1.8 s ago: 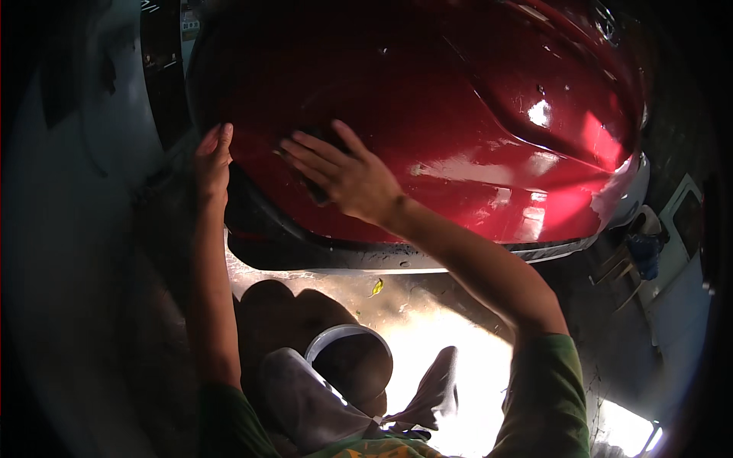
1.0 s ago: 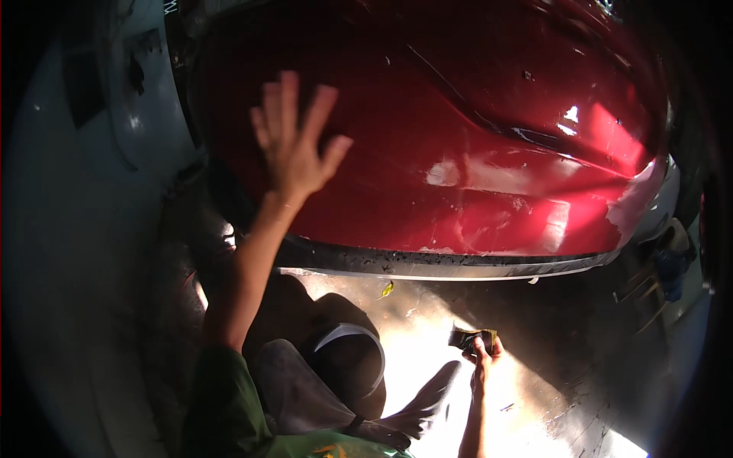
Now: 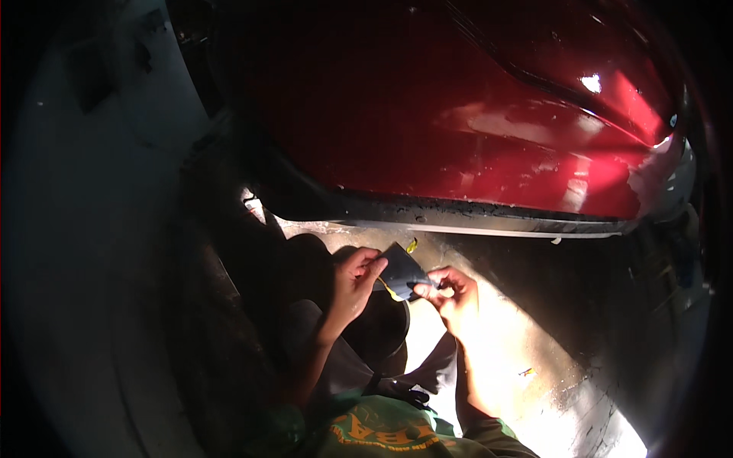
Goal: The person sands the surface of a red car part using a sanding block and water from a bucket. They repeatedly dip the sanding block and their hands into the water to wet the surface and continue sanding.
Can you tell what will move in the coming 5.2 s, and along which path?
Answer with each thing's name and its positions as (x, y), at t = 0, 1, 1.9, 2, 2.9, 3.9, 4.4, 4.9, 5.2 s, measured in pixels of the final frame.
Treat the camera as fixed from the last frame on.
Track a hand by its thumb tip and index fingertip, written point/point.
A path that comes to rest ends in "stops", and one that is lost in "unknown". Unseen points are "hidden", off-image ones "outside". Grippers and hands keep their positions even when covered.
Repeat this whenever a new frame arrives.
sanding block wrapped in dark sandpaper: (402, 273) (428, 296) hidden hidden (262, 33) (311, 63) (343, 84) (366, 78) (337, 46)
left hand: (384, 264)/(385, 258) (401, 276)/(406, 269) (268, 66)/(265, 64) (266, 69)/(263, 67) (261, 72)/(264, 67) stops
right hand: (420, 286)/(427, 280) (439, 302)/(433, 253) (303, 11)/outside (267, 17)/outside (275, 64)/(244, 37) (319, 101)/(290, 67) (345, 120)/(315, 88) (363, 115)/(331, 78) (332, 87)/(314, 44)

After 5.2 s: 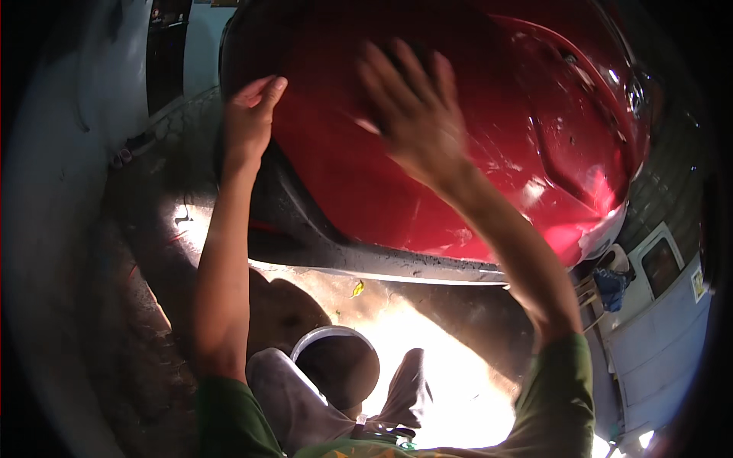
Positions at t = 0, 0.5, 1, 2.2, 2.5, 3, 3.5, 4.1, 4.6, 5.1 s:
sanding block wrapped in dark sandpaper: (403, 92) (467, 151) (474, 128) (481, 226) (467, 323) (384, 357) (380, 363) (367, 357) (356, 337) (383, 328)
left hand: (286, 78)/(279, 80) (273, 83)/(266, 86) (250, 83)/(248, 88) (224, 79)/(225, 91) (314, 158)/(284, 119) (376, 361)/(375, 346) (363, 356)/(362, 346) (358, 343)/(355, 341) (341, 341)/(337, 339) (315, 375)/(307, 369)
right hand: (376, 132)/(379, 79) (436, 176)/(447, 128) (444, 158)/(468, 109) (467, 255)/(474, 216) (477, 315)/(471, 309) (396, 355)/(393, 356) (388, 362)/(388, 360) (372, 365)/(376, 356) (355, 344)/(357, 323) (383, 335)/(386, 317)

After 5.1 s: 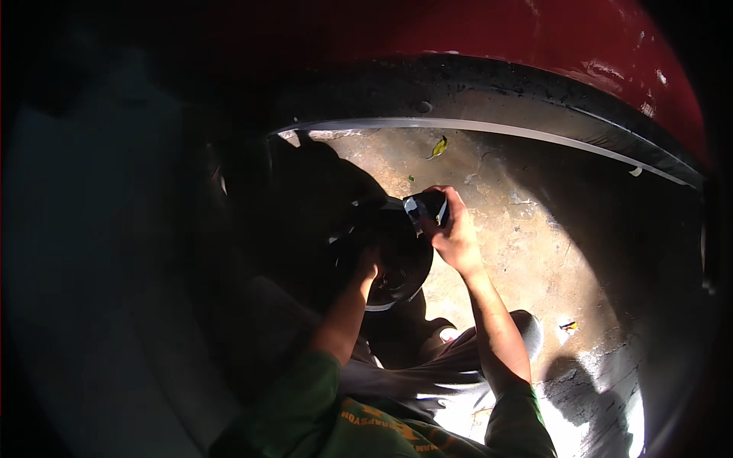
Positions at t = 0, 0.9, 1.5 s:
sanding block wrapped in dark sandpaper: (426, 210) (392, 188) (420, 194)
left hand: (383, 258)/(378, 250) (391, 221)/(356, 198) unknown
right hand: (426, 220)/(431, 193) (393, 201)/(392, 182) (430, 182)/(425, 182)

